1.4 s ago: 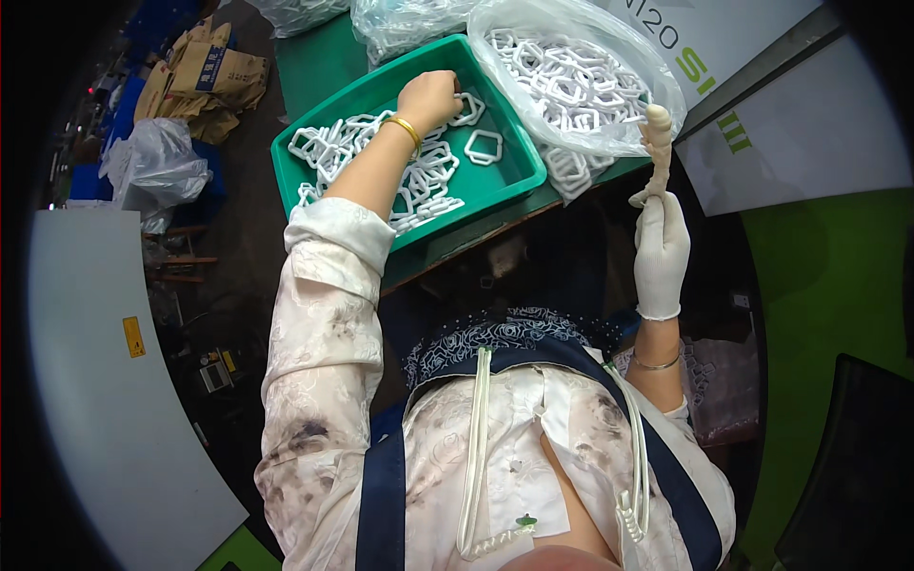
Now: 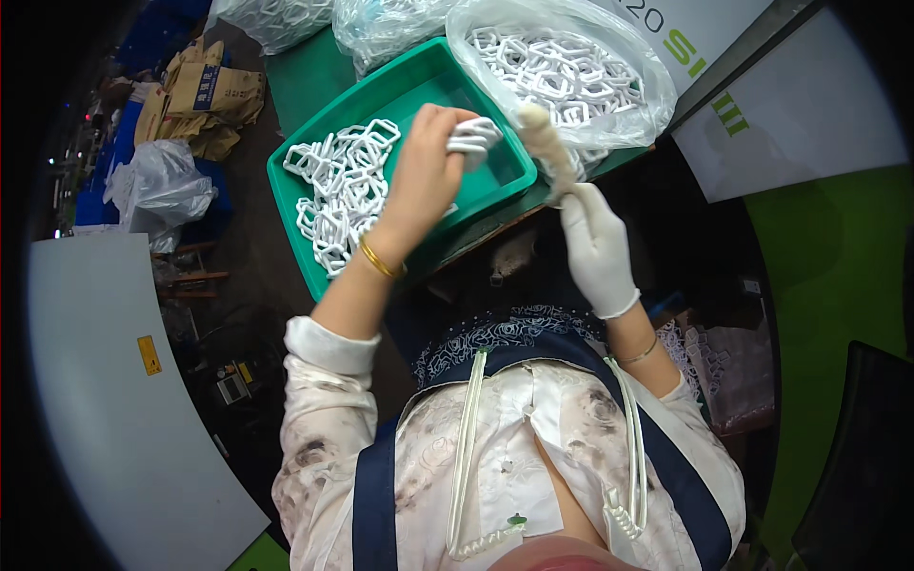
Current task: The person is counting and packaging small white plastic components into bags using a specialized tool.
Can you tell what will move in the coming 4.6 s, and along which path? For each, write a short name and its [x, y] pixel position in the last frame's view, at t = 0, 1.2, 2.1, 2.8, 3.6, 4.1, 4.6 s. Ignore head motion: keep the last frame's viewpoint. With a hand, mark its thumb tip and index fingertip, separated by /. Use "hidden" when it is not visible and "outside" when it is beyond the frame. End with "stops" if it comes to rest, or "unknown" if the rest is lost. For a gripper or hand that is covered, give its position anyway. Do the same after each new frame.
cream tape-wrapped hand tool: [550, 151] [555, 159] [521, 161] [488, 200] [491, 197] [529, 175] [601, 213]
bunch of white plastic hexagonal rings: [473, 138] [487, 187] [487, 197] [492, 175] [484, 168] [509, 158] [585, 175]
left hand: [454, 144]/[470, 122] [488, 163]/[521, 151] [502, 176]/[522, 143] [474, 179]/[501, 136] [470, 176]/[491, 132] [489, 168]/[518, 123] [568, 178]/[603, 151]
right hand: [569, 198]/[558, 200] [544, 209]/[541, 198] [509, 223]/[536, 196] [537, 235]/[532, 231] [540, 231]/[538, 225] [557, 230]/[568, 233] [613, 268]/[619, 274]

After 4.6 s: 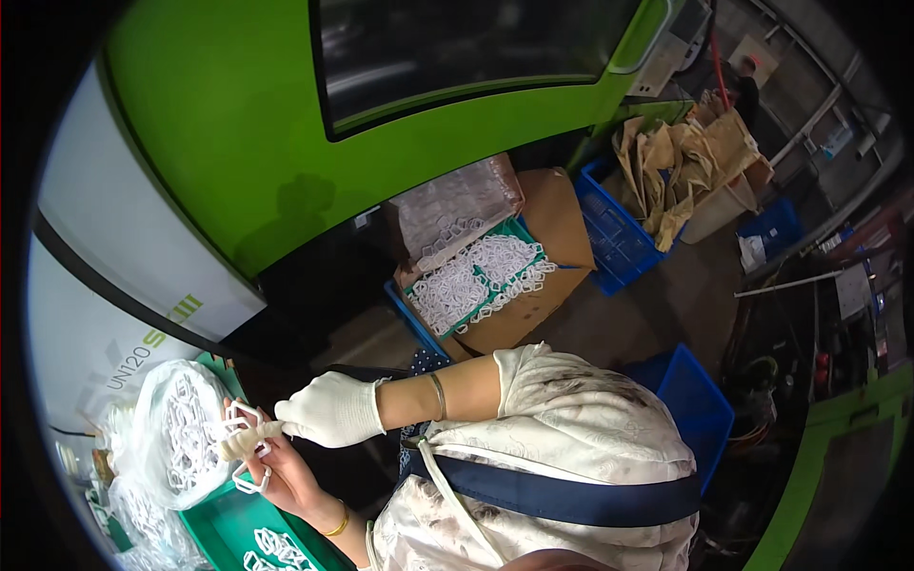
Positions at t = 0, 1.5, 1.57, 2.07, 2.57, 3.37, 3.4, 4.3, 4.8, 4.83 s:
cream tape-wrapped hand tool: [251, 437] [268, 355] [265, 358] [275, 355] [274, 359] [265, 398] [264, 391] [268, 382] [278, 385] [280, 385]
bunch of white plastic hexagonal rings: [243, 433] [155, 465] [152, 465] [157, 463] hidden hidden hidden hidden hidden hidden
left hand: [244, 449]/[226, 415] [160, 472]/[146, 461] [153, 473]/[139, 463] [156, 459]/[148, 451] [204, 419]/[186, 415] [196, 442]/[176, 424] [194, 445]/[173, 423] [194, 432]/[174, 414] [237, 446]/[231, 448] [237, 446]/[232, 448]
right hand: [289, 425]/[299, 415] [293, 358]/[301, 366] [290, 360]/[299, 368] [299, 358]/[306, 365] [296, 362]/[301, 368] [300, 394]/[303, 391] [297, 392]/[302, 388] [299, 381]/[302, 380] stops

